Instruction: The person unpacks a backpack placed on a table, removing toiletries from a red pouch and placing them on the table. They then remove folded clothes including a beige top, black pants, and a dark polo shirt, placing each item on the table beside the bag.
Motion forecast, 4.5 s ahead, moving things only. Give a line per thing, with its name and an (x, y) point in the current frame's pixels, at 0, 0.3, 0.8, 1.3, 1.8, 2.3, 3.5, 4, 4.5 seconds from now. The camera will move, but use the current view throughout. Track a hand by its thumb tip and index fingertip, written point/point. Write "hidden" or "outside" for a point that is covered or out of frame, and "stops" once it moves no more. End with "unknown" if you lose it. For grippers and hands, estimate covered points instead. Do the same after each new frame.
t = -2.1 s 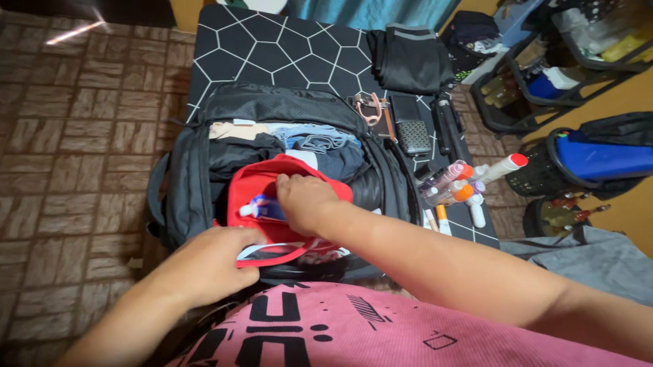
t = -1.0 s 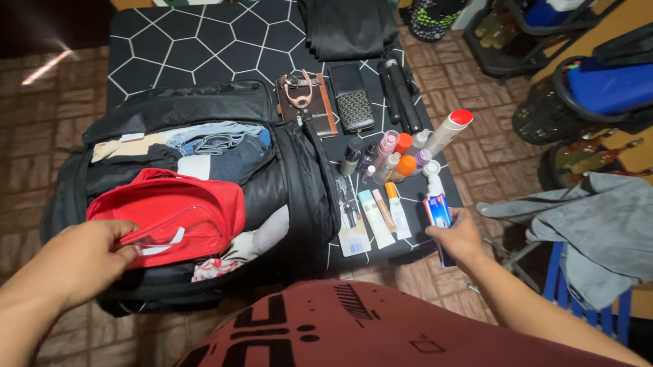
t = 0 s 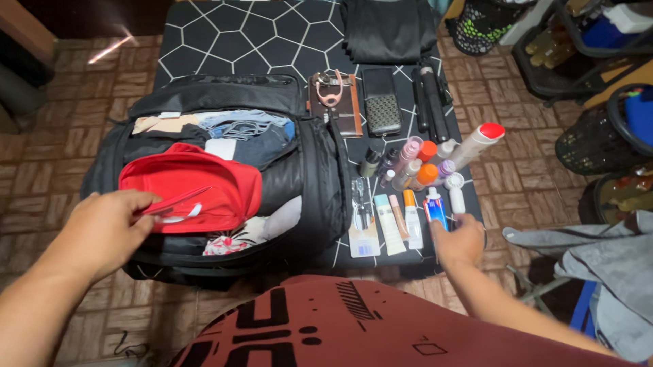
red toiletry pouch: (190, 191) (184, 187) (204, 182) (206, 180) (297, 111) (403, 39) (427, 78) (414, 39) (416, 40)
left hand: (152, 220)/(151, 211) (165, 196)/(164, 176) (151, 163)/(148, 135) (125, 146)/(138, 150) (207, 52)/(231, 65) (383, 53)/(387, 66) (434, 79)/(424, 87) (425, 43)/(419, 51) (426, 45)/(419, 51)
right hand: (435, 223)/(456, 218) (397, 224)/(405, 214) (206, 181)/(229, 161) (240, 171)/(248, 167) (379, 154)/(368, 136) (448, 95)/(430, 89) (454, 112)/(457, 112) (442, 113)/(444, 111) (438, 107)/(444, 111)

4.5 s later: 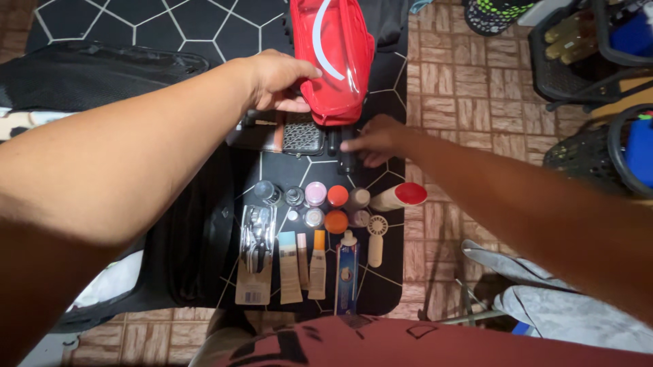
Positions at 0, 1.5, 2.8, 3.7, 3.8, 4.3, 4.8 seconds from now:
red toiletry pouch: (333, 53) (381, 116) stops
black folded tripod stick: (345, 133) (330, 118) stops
left hand: (319, 73)/(316, 77) (235, 108)/(238, 105) outside outside outside outside outside
right hand: (345, 147)/(359, 149) (438, 157)/(440, 162) outside/(3, 174) outside outside outside outside

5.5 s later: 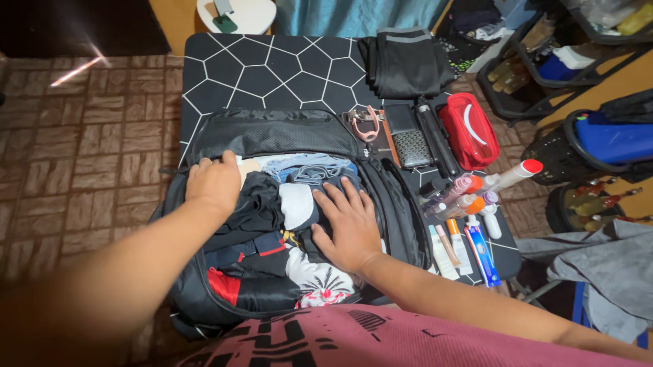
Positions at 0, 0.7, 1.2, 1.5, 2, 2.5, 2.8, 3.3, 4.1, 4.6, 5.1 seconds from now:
beige top: (248, 166) (253, 168) (250, 170) (247, 162) (241, 158) (224, 125) (205, 80) (242, 135) (293, 195) (287, 214) (286, 215)
left hand: (231, 177)/(226, 166) (234, 178)/(234, 177) (236, 183)/(234, 172) (240, 178)/(230, 153) (247, 175)/(249, 152) (256, 121)/(222, 90) (223, 28)/(208, 31) (184, 51)/(261, 67) (165, 152)/(219, 145) (177, 191)/(206, 187) (186, 193)/(204, 193)

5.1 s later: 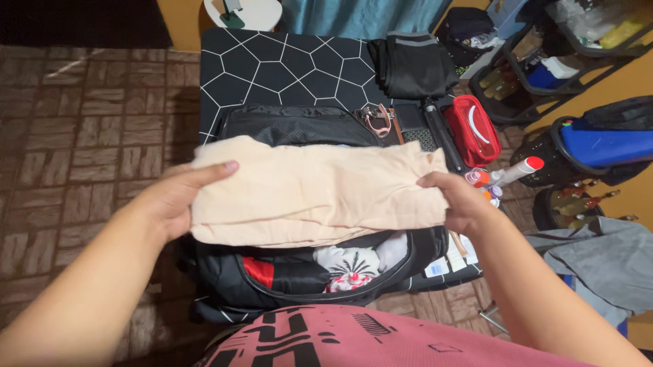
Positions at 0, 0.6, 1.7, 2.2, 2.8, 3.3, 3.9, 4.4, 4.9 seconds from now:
beige top: (318, 193) (309, 185) (294, 154) (304, 169) (363, 91) (357, 186) (363, 185) (378, 73) (357, 50)
left hand: (230, 168)/(240, 172) (254, 158)/(260, 141) (229, 75)/(277, 77) (295, 118)/(249, 47) (361, 140)/(303, 53) (337, 205)/(314, 148) (359, 200)/(335, 205) (366, 83)/(375, 85) (321, 69)/(325, 83)
right hand: (421, 184)/(408, 184) (409, 203)/(435, 182) (326, 87)/(299, 91) (349, 121)/(328, 118) (421, 119)/(399, 106) (382, 207)/(379, 205) (388, 206)/(386, 214) (450, 64)/(393, 78) (383, 24)/(369, 24)

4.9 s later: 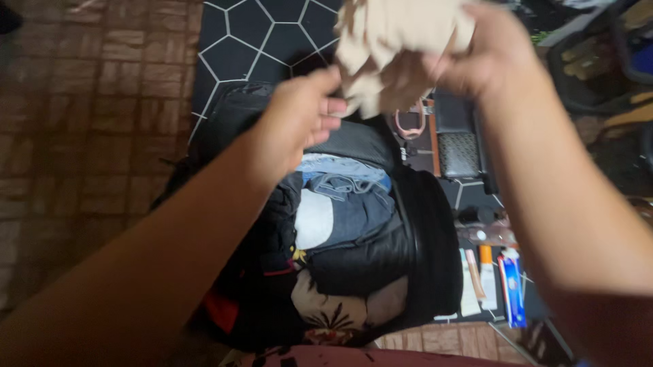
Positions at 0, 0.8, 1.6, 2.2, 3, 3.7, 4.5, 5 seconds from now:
black pants: (270, 224) (270, 224) (270, 224) (251, 209) (357, 232) (343, 233) (306, 251) (344, 242)
left hand: (336, 75)/(343, 87) (331, 140)/(327, 137) (214, 196)/(191, 168) (198, 227)/(173, 194) (321, 205)/(348, 195) (331, 244)/(304, 222) (305, 232)/(319, 235) (279, 265)/(327, 254)
right hand: (449, 1)/outside (409, 48)/(402, 45) (281, 185)/(279, 167) (254, 228)/(255, 188) (383, 213)/(367, 206) (359, 236)/(372, 233) (355, 288)/(352, 265) (435, 260)/(393, 245)

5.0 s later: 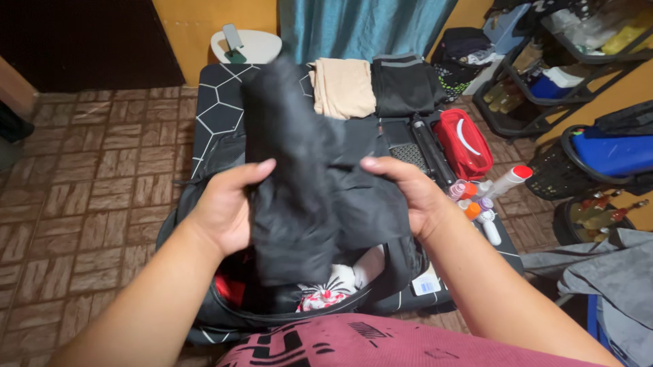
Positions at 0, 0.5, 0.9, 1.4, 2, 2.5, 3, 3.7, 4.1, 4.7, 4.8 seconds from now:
black pants: (311, 173) (320, 208) (305, 209) (293, 215) (287, 210) (272, 222) (273, 208) (339, 202) (346, 212) (344, 222) (345, 224)
left hand: (266, 166)/(298, 169) (275, 210)/(280, 200) (255, 214)/(250, 211) (216, 218)/(175, 218) (184, 208)/(191, 205) (194, 216)/(187, 221) (206, 170)/(198, 144) (401, 202)/(387, 180) (409, 203)/(397, 184) (318, 174)/(297, 185) (316, 175)/(310, 180)
right hand: (370, 166)/(345, 171) (378, 166)/(356, 188) (370, 204)/(367, 207) (383, 202)/(405, 176) (343, 175)/(332, 136) (362, 197)/(347, 191) (350, 217)/(349, 207) (404, 209)/(400, 205) (426, 195)/(409, 213) (383, 223)/(407, 210) (381, 226)/(396, 212)

